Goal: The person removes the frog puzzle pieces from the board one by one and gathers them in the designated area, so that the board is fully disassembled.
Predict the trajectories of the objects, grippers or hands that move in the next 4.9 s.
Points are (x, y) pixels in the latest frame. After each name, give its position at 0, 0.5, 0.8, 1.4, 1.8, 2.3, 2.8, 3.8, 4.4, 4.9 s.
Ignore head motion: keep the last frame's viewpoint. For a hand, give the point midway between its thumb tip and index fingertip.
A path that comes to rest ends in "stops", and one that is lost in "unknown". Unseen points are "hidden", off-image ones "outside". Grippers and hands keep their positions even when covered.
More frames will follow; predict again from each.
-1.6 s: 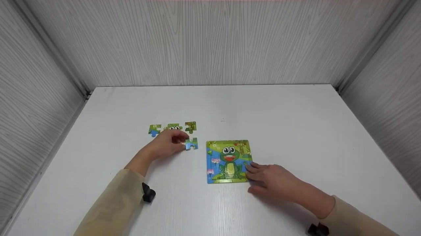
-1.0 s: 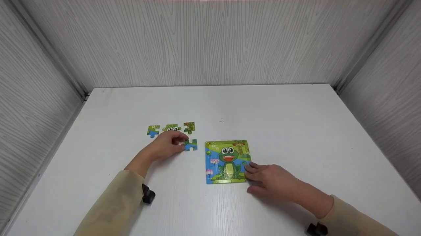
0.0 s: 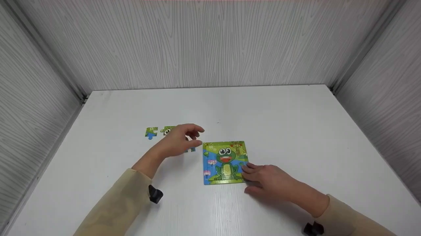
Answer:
left hand: (201, 135) (222, 149) (223, 152) (221, 153) (221, 153) (221, 153) (221, 153) (221, 153) stops

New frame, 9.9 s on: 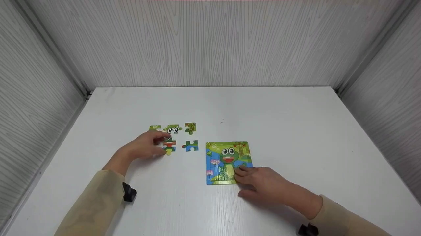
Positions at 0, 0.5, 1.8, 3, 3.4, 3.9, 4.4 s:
left hand: (166, 142) (166, 141) (208, 142) (217, 159) stops
right hand: (233, 182) (233, 182) (233, 182) (232, 179) (223, 185) stops

